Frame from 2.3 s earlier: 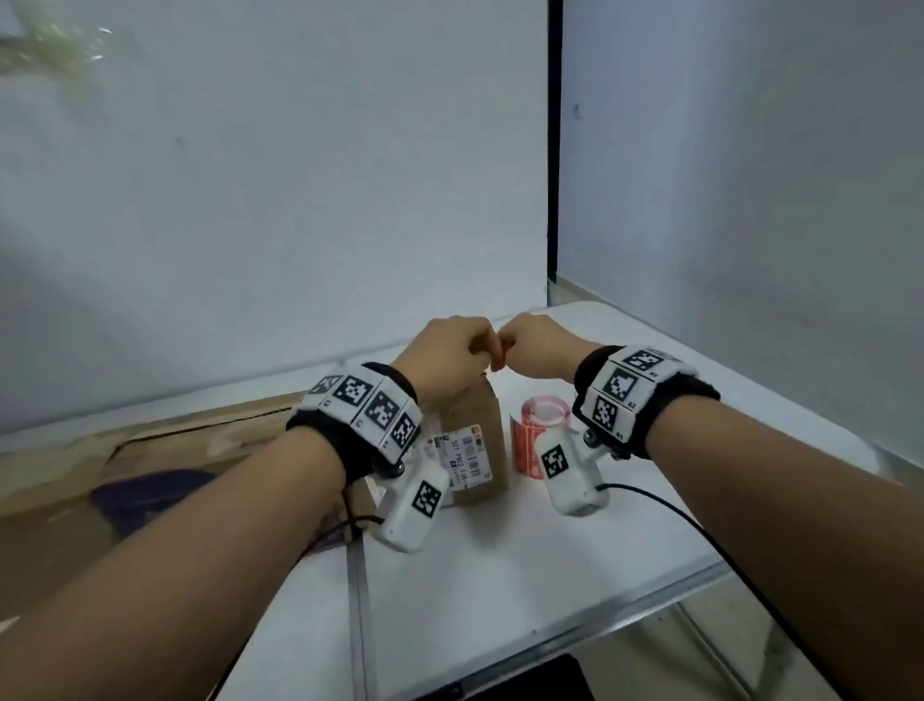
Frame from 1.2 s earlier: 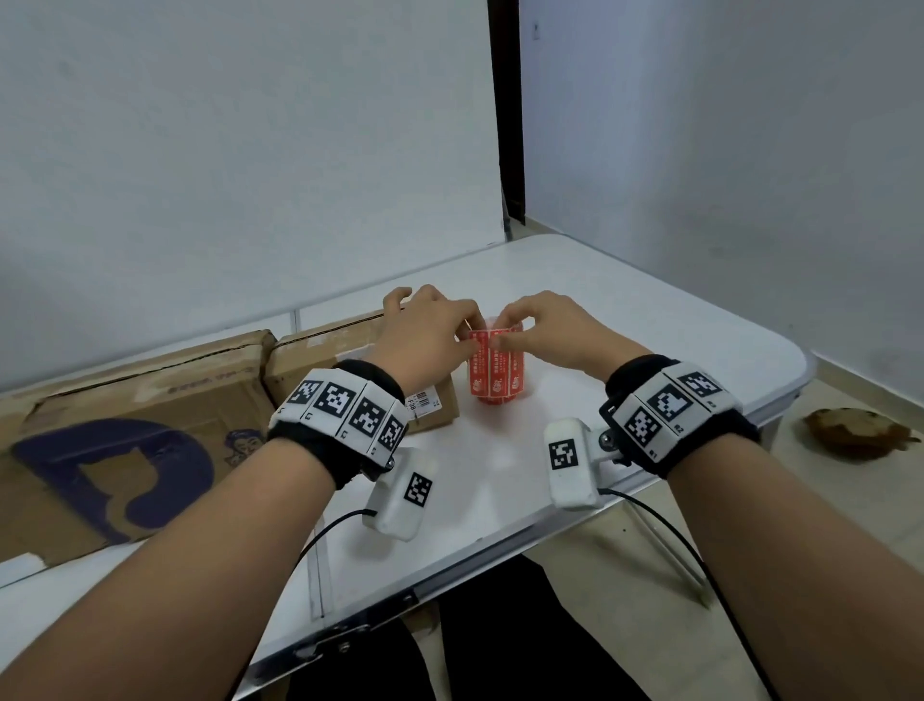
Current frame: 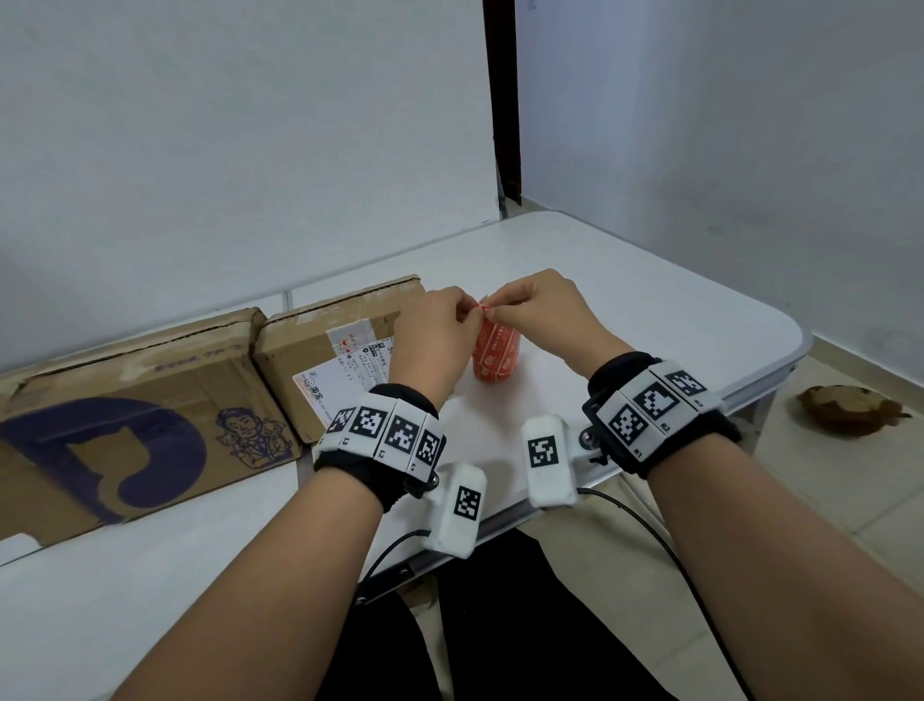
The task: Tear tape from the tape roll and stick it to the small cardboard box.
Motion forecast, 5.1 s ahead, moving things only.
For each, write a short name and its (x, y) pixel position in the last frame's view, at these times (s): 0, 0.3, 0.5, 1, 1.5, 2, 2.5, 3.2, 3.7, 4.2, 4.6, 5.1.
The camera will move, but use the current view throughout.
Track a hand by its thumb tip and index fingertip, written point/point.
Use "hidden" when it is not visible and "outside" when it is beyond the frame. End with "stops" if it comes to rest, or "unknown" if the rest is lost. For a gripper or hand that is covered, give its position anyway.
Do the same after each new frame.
red tape roll: (495, 351) (496, 351) (498, 348) (493, 342) (409, 360) stops
red tape strip: hidden hidden hidden (416, 289) (318, 243) (281, 247) (340, 245) (333, 279) (345, 287) (344, 296) (340, 294) (340, 302)
left hand: (480, 305)/(479, 310) (481, 301)/(480, 312) (465, 305)/(472, 315) (387, 289)/(394, 287) (320, 258)/(325, 271) (276, 242)/(285, 249) (301, 305)/(317, 295) (309, 324)/(340, 312) (309, 320)/(320, 297) (331, 308)/(339, 294) (331, 312)/(336, 309) (326, 320)/(335, 315)
right hand: (493, 308)/(479, 303) (494, 308)/(481, 308) (512, 302)/(494, 302) (529, 278)/(516, 271) (322, 254)/(336, 251) (290, 231)/(303, 237) (356, 232)/(350, 241) (342, 260)/(339, 269) (351, 272)/(352, 281) (351, 279)/(355, 287) (357, 291)/(358, 298) (350, 299)/(355, 299)

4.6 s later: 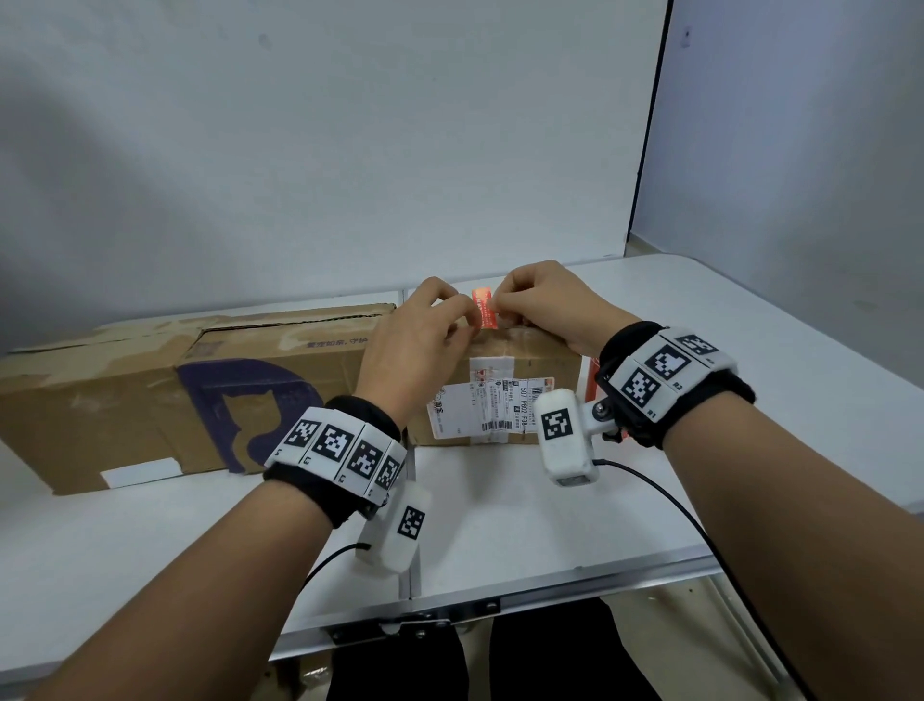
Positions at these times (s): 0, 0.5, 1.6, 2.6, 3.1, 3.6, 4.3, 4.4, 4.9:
red tape strip: (484, 308) (481, 316) (480, 334) (489, 334) (489, 339) (489, 329) (486, 321) stops
left hand: (472, 324)/(475, 322) (464, 330)/(471, 327) (460, 335)/(474, 338) (449, 320)/(477, 312) (471, 331)/(474, 320) (492, 359)/(471, 337) (488, 360)/(473, 340) (489, 359)/(472, 344) (488, 358)/(472, 305)
right hand: (496, 308)/(495, 314) (487, 314)/(490, 315) (485, 318)/(494, 299) (509, 301)/(491, 303) (504, 303)/(492, 307) (516, 297)/(485, 294) (511, 332)/(488, 323) (511, 332)/(489, 328) (533, 322)/(507, 331)

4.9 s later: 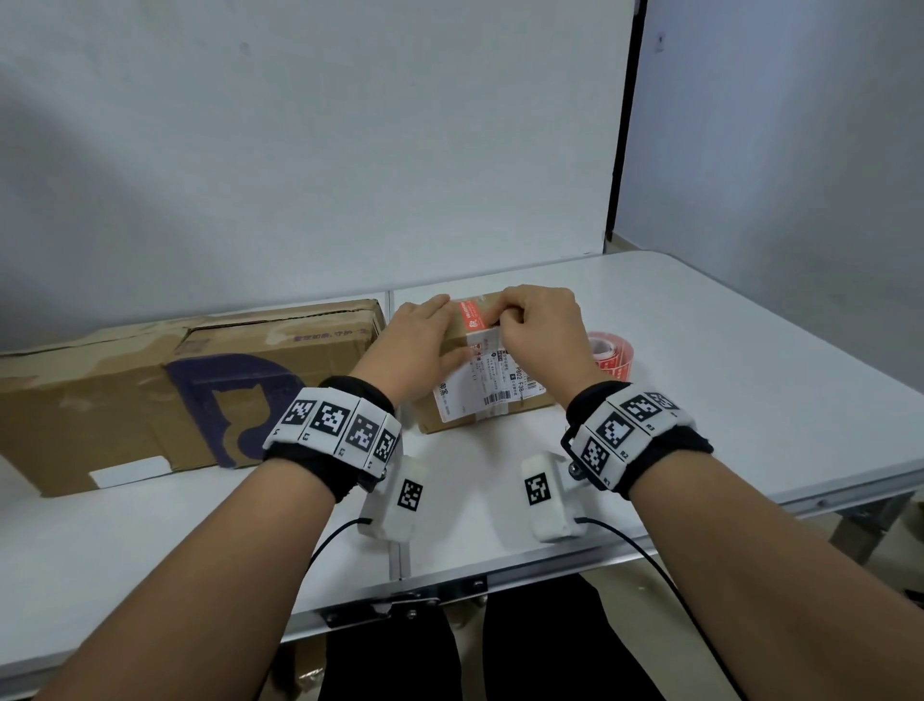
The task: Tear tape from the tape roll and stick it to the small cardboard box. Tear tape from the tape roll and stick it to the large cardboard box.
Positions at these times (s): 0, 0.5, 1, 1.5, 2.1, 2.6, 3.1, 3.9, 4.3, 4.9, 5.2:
red tape roll: (609, 357) (609, 357) (609, 357) (609, 357) (615, 377) (605, 372) (592, 366) (584, 370) (582, 372) (575, 364) (559, 359)
small cardboard box with shipping label: (481, 369) (483, 370) (477, 367) (464, 348) stops
red tape strip: hidden hidden hidden hidden hidden hidden hidden hidden hidden (478, 299) (450, 287)
left hand: (472, 351)/(455, 301) (467, 349)/(482, 324) (460, 339)/(474, 325) (503, 305)/(521, 299) (580, 363)/(599, 347) (560, 334)/(570, 336) (530, 295)/(540, 286) (559, 316)/(546, 321) (545, 313)/(543, 324) (457, 280)/(466, 287) (420, 264)/(426, 268)
right hand: (513, 315)/(489, 325) (514, 314)/(489, 323) (513, 314)/(485, 322) (591, 272)/(549, 275) (642, 322)/(597, 323) (595, 322)/(574, 332) (570, 316)/(560, 319) (569, 321)/(547, 322) (556, 317)/(536, 317) (583, 306)/(578, 300) (513, 274)/(504, 269)

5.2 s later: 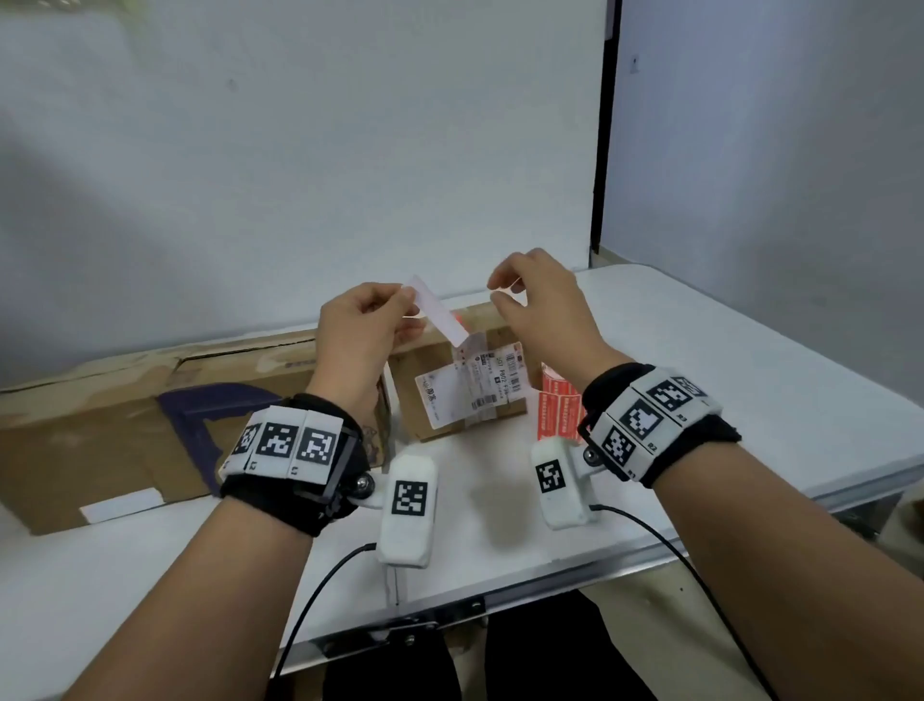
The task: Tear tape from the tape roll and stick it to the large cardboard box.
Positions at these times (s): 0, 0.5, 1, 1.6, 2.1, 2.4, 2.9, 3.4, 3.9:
cardboard box with purple cat logo: (245, 412) (245, 412) (245, 412) (262, 416) (287, 412) stops
red tape strip: (437, 309) (344, 276) (309, 266) (296, 286) (289, 308) (290, 315) (287, 315) (281, 323) (290, 337)
left hand: (407, 289)/(413, 292) (334, 274)/(337, 277) (303, 266)/(304, 273) (271, 378)/(265, 345) (299, 381)/(290, 346) (263, 350)/(277, 338) (277, 340)/(278, 319) (279, 349)/(291, 342) (277, 359)/(293, 350)
right hand: (499, 294)/(490, 290) (345, 282)/(364, 282) (322, 273)/(332, 276) (307, 283)/(303, 288) (290, 302)/(296, 311) (294, 311)/(291, 315) (296, 310)/(294, 307) (297, 333)/(300, 337) (304, 340)/(306, 344)

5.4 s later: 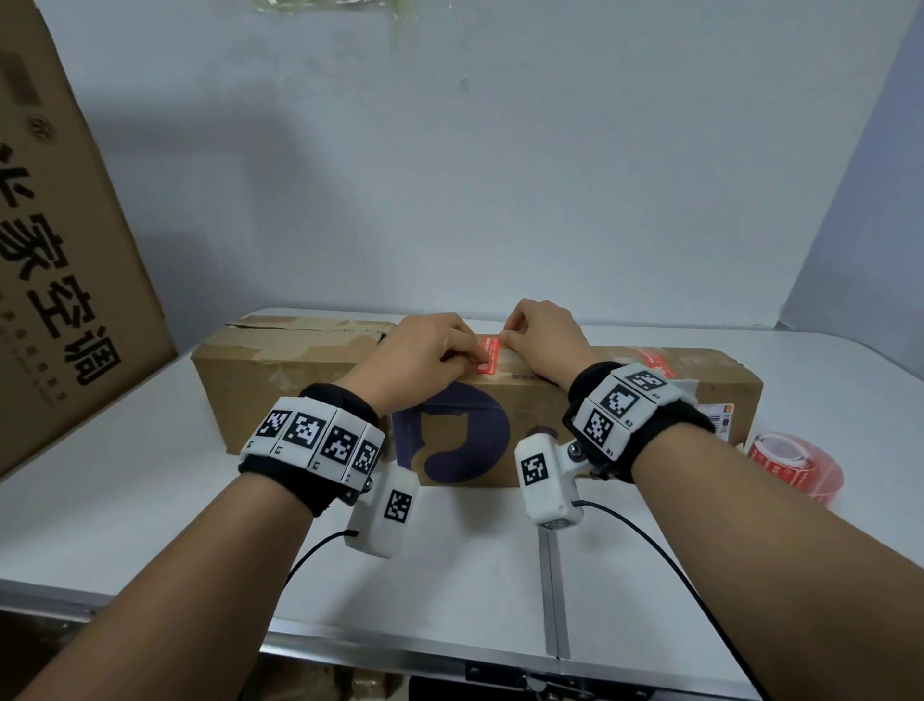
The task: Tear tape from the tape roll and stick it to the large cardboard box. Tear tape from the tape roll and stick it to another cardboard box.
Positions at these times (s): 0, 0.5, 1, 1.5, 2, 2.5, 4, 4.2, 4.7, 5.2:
red tape roll: (794, 468) (794, 468) (794, 468) (794, 468) (794, 468) (794, 468) (813, 501) (805, 499) (792, 485) (790, 473)
cardboard box with purple cat logo: (476, 415) (476, 415) (476, 415) (480, 417) (484, 416) (482, 415) (418, 385) stops
left hand: (463, 355)/(490, 356) (479, 344)/(493, 334) (463, 348)/(486, 346) (445, 358)/(478, 346) (445, 359)/(478, 347) (489, 381)/(498, 358) (759, 448)/(787, 456) (749, 474)/(752, 470) (723, 424)/(733, 435) (737, 390)/(738, 377)
right hand: (505, 329)/(506, 331) (507, 330)/(507, 333) (509, 329)/(508, 333) (494, 344)/(506, 329) (486, 366)/(491, 346) (506, 372)/(501, 349) (833, 388)/(806, 375) (831, 408)/(792, 398) (783, 438)/(765, 444) (786, 422)/(767, 426)

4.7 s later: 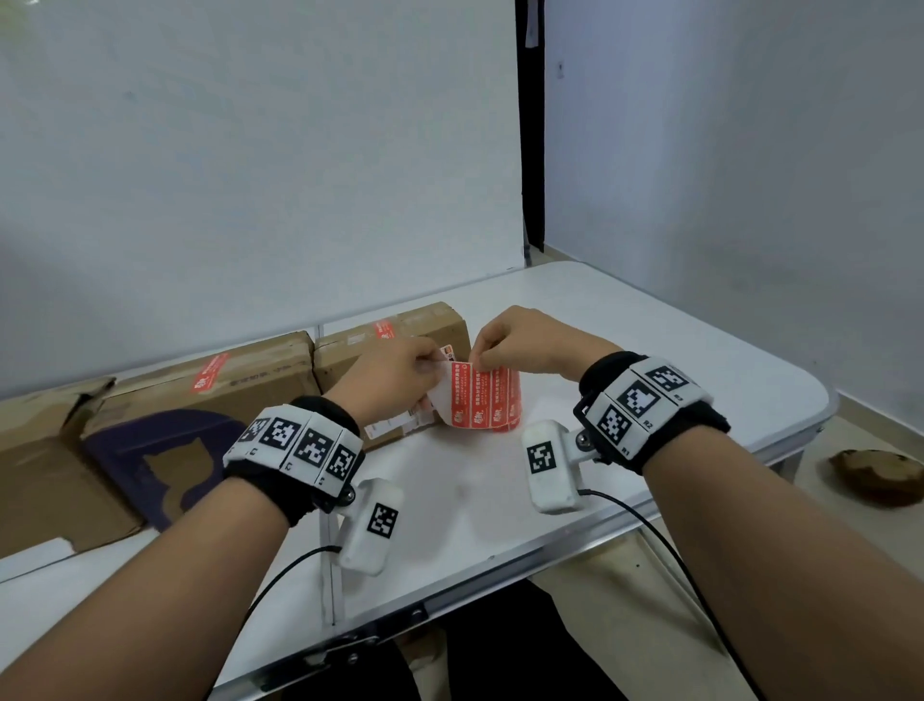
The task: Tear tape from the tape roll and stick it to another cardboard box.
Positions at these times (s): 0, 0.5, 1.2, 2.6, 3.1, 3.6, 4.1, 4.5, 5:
red tape strip: hidden hidden hidden (385, 293) (327, 256) (295, 253) (128, 289) (14, 332) outside
left hand: (435, 366)/(447, 372) (431, 335)/(429, 324) (466, 350)/(463, 352) (361, 286)/(366, 289) (313, 255)/(321, 262) (254, 249)/(265, 250) (39, 365)/(66, 355) outside outside
right hand: (474, 361)/(467, 370) (478, 347)/(471, 355) (478, 352)/(466, 353) (450, 298)/(442, 297) (328, 260)/(340, 256) (283, 227)/(299, 242) (142, 287)/(143, 290) (29, 326)/(29, 329) outside

